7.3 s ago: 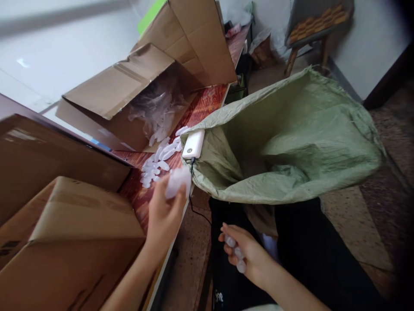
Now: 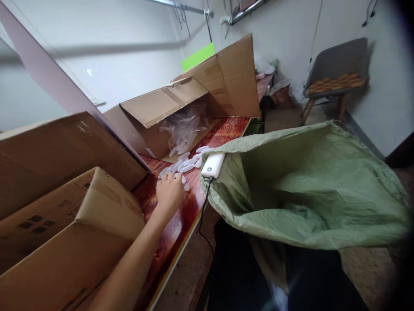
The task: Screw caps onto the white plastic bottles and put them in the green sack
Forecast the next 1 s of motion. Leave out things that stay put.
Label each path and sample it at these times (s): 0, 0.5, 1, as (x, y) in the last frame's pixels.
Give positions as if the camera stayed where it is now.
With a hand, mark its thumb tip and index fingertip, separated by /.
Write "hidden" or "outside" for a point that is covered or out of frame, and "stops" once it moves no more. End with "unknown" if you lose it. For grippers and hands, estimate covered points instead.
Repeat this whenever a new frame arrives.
handful of white plastic bottles: (169, 175) (175, 170) (266, 285)
left hand: (180, 182)/(182, 178) (185, 173)/(182, 175) (274, 300)/(273, 272)

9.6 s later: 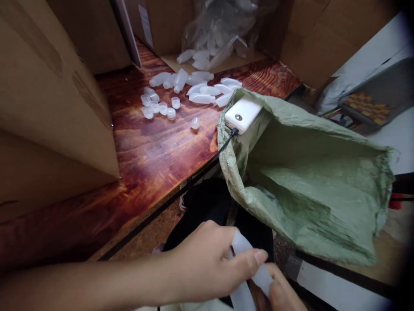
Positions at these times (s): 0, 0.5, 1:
white plastic bottle: (242, 297) (235, 267) (254, 287)
left hand: (267, 262)/(234, 277) (257, 278)/(252, 285) (265, 307)/(270, 266)

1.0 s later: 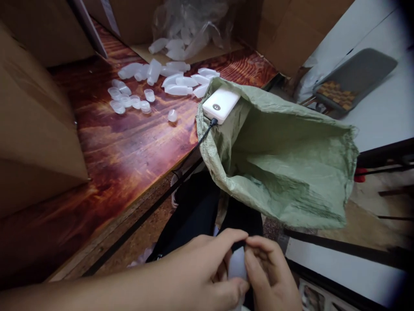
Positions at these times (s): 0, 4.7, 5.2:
right hand: (248, 248)/(246, 240) (129, 120)/(142, 85) (137, 105)/(146, 107)

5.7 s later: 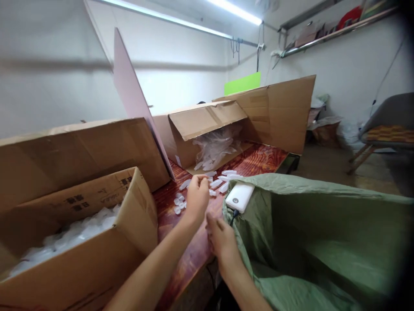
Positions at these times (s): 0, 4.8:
handful of translucent caps: (211, 225) outside
handful of white plastic bottles: (201, 179) (205, 159)
left hand: (207, 179)/(211, 178) (222, 175)/(213, 168)
right hand: (219, 215)/(210, 232) outside

